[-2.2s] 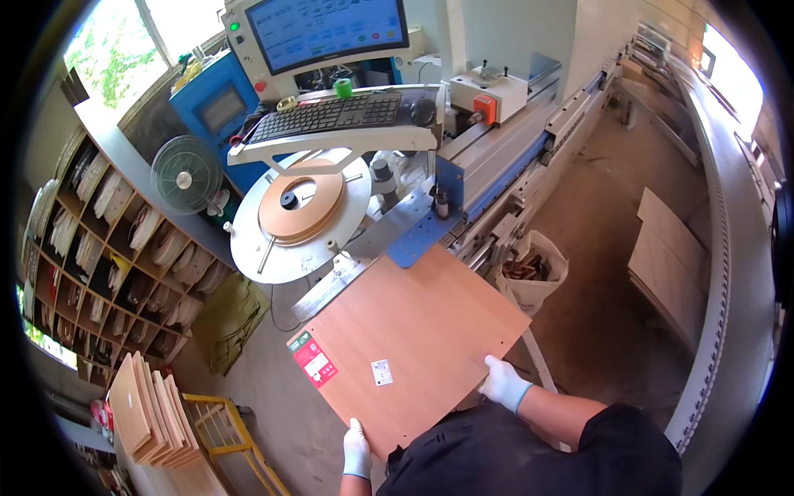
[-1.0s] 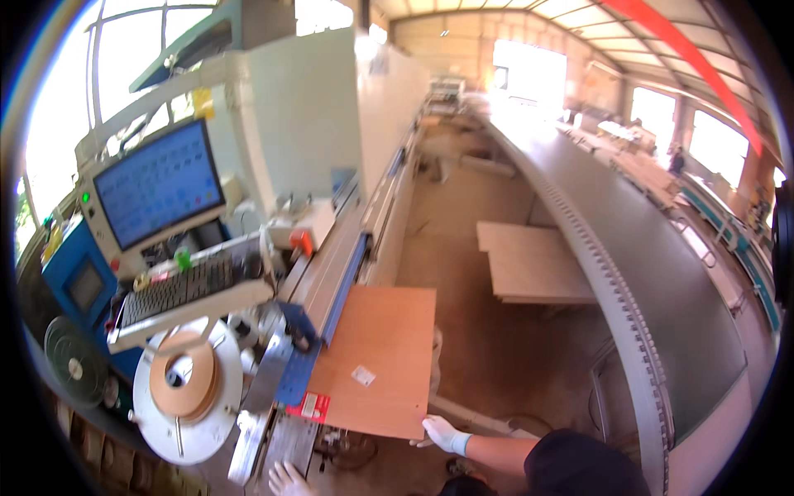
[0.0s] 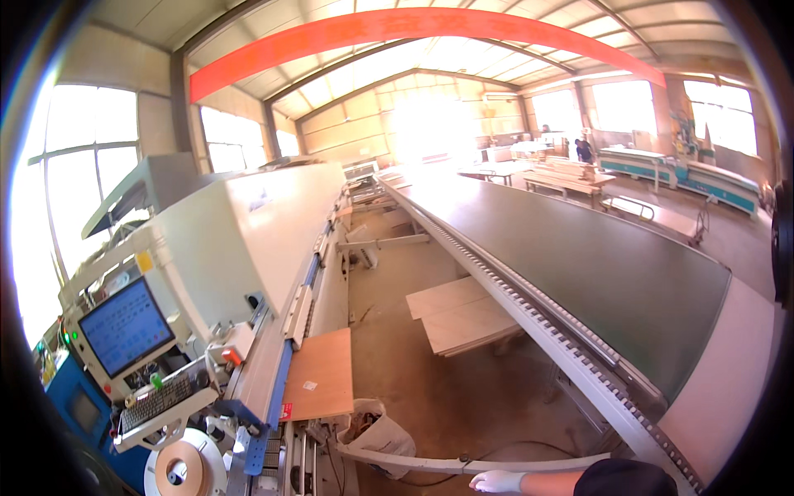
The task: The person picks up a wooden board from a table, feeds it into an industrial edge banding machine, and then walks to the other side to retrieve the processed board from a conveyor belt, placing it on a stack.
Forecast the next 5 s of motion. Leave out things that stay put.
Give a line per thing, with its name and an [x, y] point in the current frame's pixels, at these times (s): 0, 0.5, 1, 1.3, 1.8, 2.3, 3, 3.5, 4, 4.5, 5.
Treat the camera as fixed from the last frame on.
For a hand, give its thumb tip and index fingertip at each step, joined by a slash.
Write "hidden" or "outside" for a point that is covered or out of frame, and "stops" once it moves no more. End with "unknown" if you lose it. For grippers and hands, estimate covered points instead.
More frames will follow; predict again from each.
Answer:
left hand: outside outside [564, 441]/[562, 444] [615, 438]/[616, 439] [641, 456]/[646, 451] unknown
right hand: [476, 483]/[472, 483] [615, 436]/[610, 431] [676, 461]/[679, 468] [671, 465]/[676, 469] [661, 466]/[675, 463] unknown

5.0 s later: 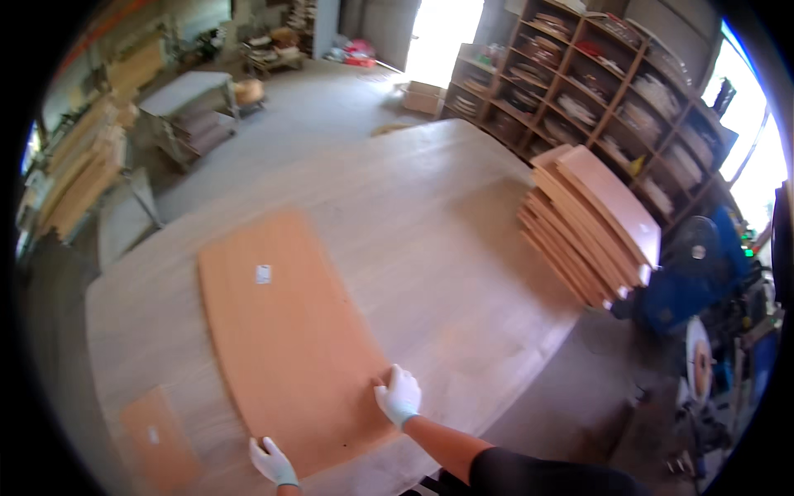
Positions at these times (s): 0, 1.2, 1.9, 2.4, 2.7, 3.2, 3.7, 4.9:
long wooden board with white label: [295, 341] [329, 359] hidden hidden hidden hidden hidden hidden
left hand: [265, 438]/[253, 438] outside unknown
right hand: [379, 378]/[393, 372] [446, 480]/[441, 475] unknown

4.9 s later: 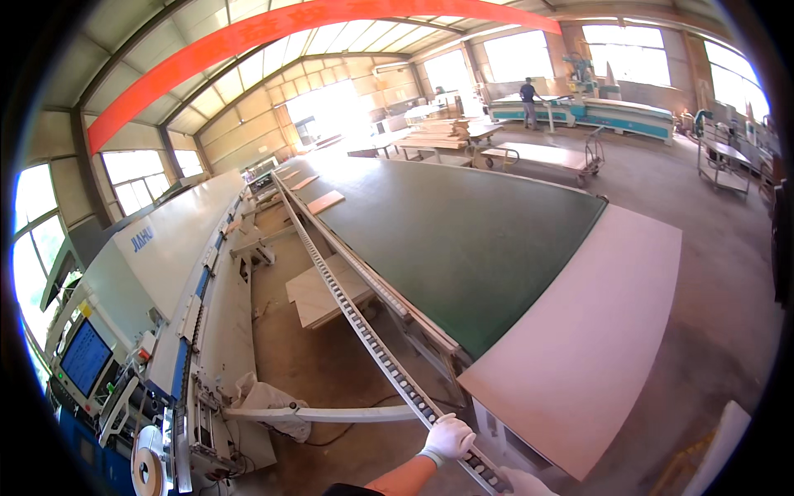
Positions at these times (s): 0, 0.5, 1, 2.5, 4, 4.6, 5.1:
left hand: [472, 431]/[468, 434] [476, 437]/[472, 437] [425, 377]/[419, 379] [425, 375]/[419, 380] [425, 373]/[419, 377] [415, 378]/[408, 381] [406, 378]/[403, 379]
right hand: [501, 491]/[502, 472] [490, 488]/[494, 469] [450, 449]/[457, 426] [441, 428]/[444, 409] [439, 424]/[443, 409] [414, 421]/[429, 412] [430, 405]/[436, 399]

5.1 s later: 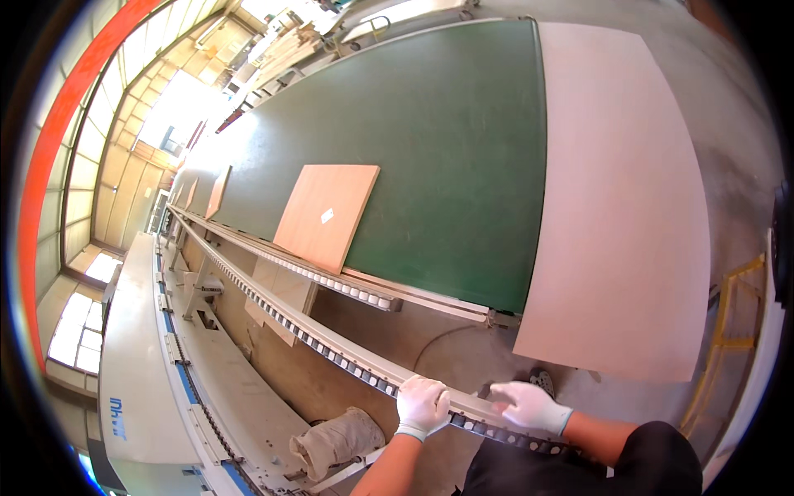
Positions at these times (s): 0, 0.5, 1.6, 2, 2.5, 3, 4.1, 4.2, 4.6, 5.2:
square wooden board with white label: [326, 215] [326, 215] [326, 215] [486, 238] [545, 265] [536, 319] [349, 472] [359, 491] outside outside
left hand: [446, 389]/[442, 390] [446, 394]/[442, 390] [444, 393]/[440, 387] [443, 391]/[441, 388] [414, 367]/[419, 360] [346, 381]/[371, 367] outside outside outside outside
right hand: [496, 403]/[494, 386] [569, 294]/[558, 286] [548, 293]/[540, 278] [563, 281]/[553, 275] [613, 305]/[600, 287] [708, 396]/[682, 324] [435, 457]/[434, 419] [444, 459]/[439, 427] [407, 423]/[410, 408] outside

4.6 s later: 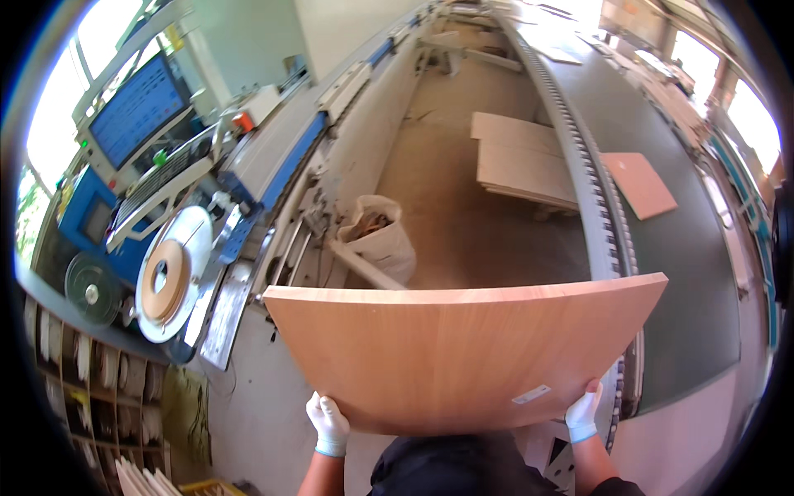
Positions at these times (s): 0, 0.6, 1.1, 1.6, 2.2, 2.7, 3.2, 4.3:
square wooden board with white label: [459, 357] [301, 377] [254, 357] [281, 315] [298, 260] [391, 65] stops
wooden board with drilled holes: [639, 184] [639, 184] [639, 184] [639, 184] [639, 184] [639, 184] [694, 396] [714, 416]
left hand: [321, 394]/[337, 379] [277, 463]/[289, 450] [246, 444]/[260, 435] [249, 393]/[267, 389] [260, 317]/[278, 313] [269, 333]/[285, 337] [417, 389]/[414, 391] [679, 456]/[685, 429]
right hand: [594, 379]/[583, 370] [406, 333]/[397, 322] [340, 386]/[341, 381] [340, 333]/[340, 319] [321, 372]/[317, 367] [618, 405]/[626, 393] [631, 445]/[631, 438] unknown

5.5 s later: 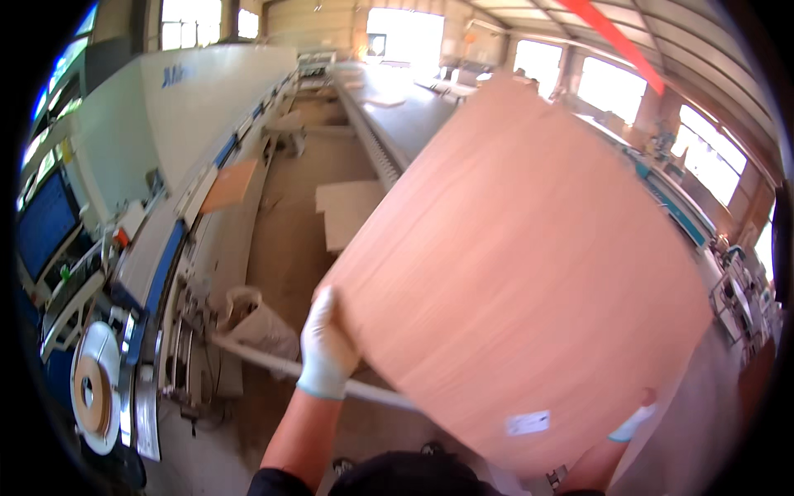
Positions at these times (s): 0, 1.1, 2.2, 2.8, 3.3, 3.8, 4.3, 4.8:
wooden board with drilled holes: [515, 279] [262, 411] [186, 460] [179, 419] [189, 378] [183, 327] [183, 327] hidden
wooden board with corner label: [385, 99] [385, 99] [385, 99] [385, 99] [385, 99] [385, 99] [641, 359] [657, 376]
left hand: [330, 287]/[354, 272] [231, 488]/[249, 489] outside outside/[208, 493] [185, 443]/[201, 435] [195, 416]/[181, 407] [345, 469]/[345, 454] [335, 434]/[332, 426]
right hand: [647, 387]/[639, 355] [354, 385]/[351, 388] [235, 484]/[247, 491] [223, 437]/[230, 449] [221, 382]/[221, 388] [488, 405]/[486, 391] [576, 429]/[569, 427] [553, 435]/[576, 427]

